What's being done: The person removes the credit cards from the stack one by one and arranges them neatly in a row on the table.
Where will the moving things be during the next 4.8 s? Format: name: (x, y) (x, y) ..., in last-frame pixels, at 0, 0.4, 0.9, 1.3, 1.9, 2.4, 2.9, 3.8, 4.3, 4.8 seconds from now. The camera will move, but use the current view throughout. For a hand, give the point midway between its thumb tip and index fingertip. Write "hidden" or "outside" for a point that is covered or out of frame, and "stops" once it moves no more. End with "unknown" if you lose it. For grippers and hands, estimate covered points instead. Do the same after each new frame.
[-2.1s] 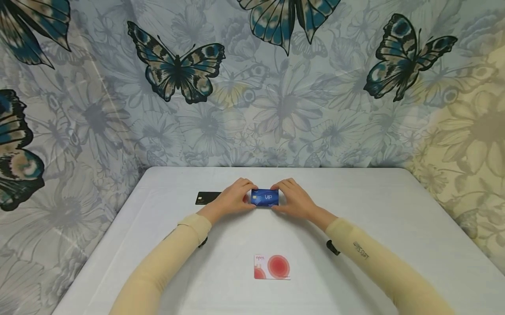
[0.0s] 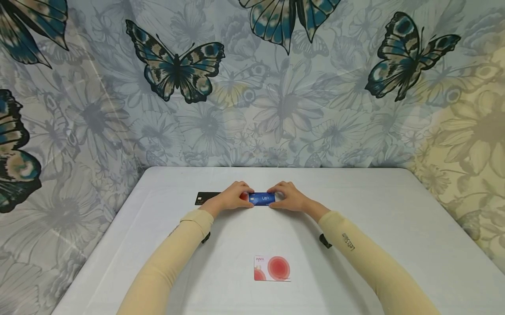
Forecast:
left hand: (261, 199) (260, 200) (261, 200) (261, 202) (267, 219) (272, 236) (274, 254) (271, 273) stops
right hand: (276, 200) (276, 199) (281, 200) (287, 203) (288, 219) (290, 233) (291, 246) (288, 269) (289, 272) (288, 273)

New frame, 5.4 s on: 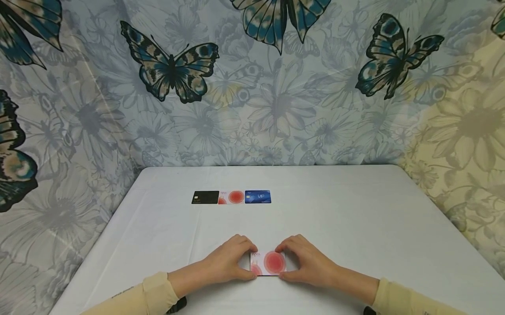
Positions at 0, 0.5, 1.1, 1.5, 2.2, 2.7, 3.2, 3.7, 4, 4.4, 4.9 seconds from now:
white card with red circles: (267, 262) (268, 255) (268, 249) (269, 241) (275, 226) (280, 215) (285, 205) (286, 199) stops
left hand: (263, 266) (264, 258) (265, 251) (266, 243) (271, 227) (277, 216) (282, 207) (284, 200) stops
right hand: (285, 266) (285, 259) (285, 253) (286, 245) (291, 229) (296, 218) (300, 208) (301, 200) stops

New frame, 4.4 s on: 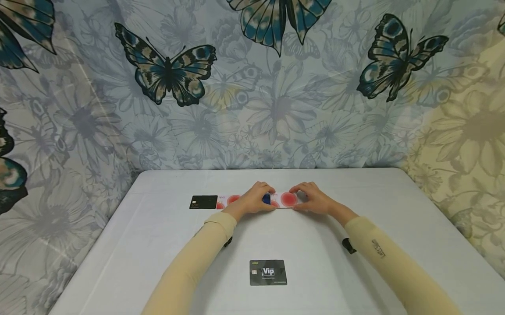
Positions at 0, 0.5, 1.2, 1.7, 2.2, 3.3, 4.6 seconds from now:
left hand: (282, 201) (282, 201) (282, 202) (282, 202) (282, 202) (279, 200) (268, 239)
right hand: (299, 201) (299, 202) (299, 202) (299, 202) (299, 202) (299, 202) (286, 237)

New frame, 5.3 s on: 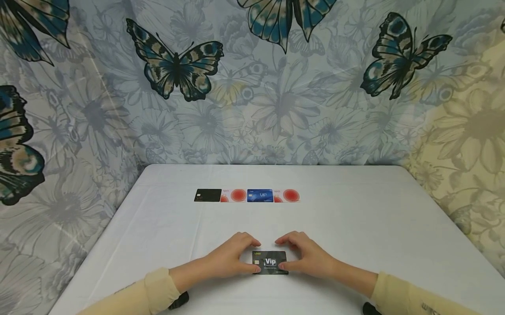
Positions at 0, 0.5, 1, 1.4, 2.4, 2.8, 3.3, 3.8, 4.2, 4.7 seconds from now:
dark grey Vip card: (270, 262) (269, 263) (269, 263) (269, 263) (269, 264) (270, 262) (270, 256) (268, 250) (268, 246) (270, 237)
left hand: (267, 259) (265, 267) (265, 267) (265, 267) (265, 267) (265, 266) (266, 260) (264, 253) (264, 248) (266, 239)
right hand: (284, 256) (284, 264) (284, 266) (283, 266) (284, 266) (285, 265) (286, 260) (285, 253) (286, 248) (287, 241)

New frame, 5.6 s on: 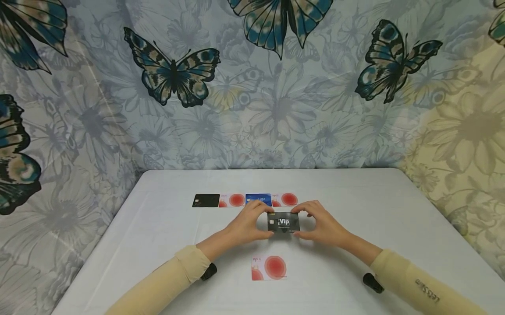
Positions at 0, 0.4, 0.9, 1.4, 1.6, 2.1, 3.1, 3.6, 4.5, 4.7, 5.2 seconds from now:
dark grey Vip card: (283, 222) (292, 217) (304, 207) (312, 200) stops
left hand: (280, 224) (289, 219) (302, 210) (312, 203) (313, 202) (311, 200) (310, 200) (309, 200) (298, 199) (292, 201) (281, 216)
right hand: (300, 225) (308, 219) (318, 209) (327, 201) (328, 201) (328, 199) (326, 199) (326, 199) (316, 196) (308, 201) (289, 220)

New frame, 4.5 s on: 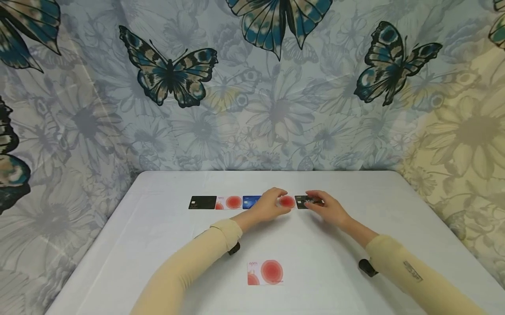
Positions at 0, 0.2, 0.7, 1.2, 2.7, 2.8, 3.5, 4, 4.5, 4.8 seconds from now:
left hand: (296, 202) (290, 204) (278, 219) (270, 240) (260, 275) stops
right hand: (314, 199) (306, 203) (286, 223) (280, 237) (279, 271) stops

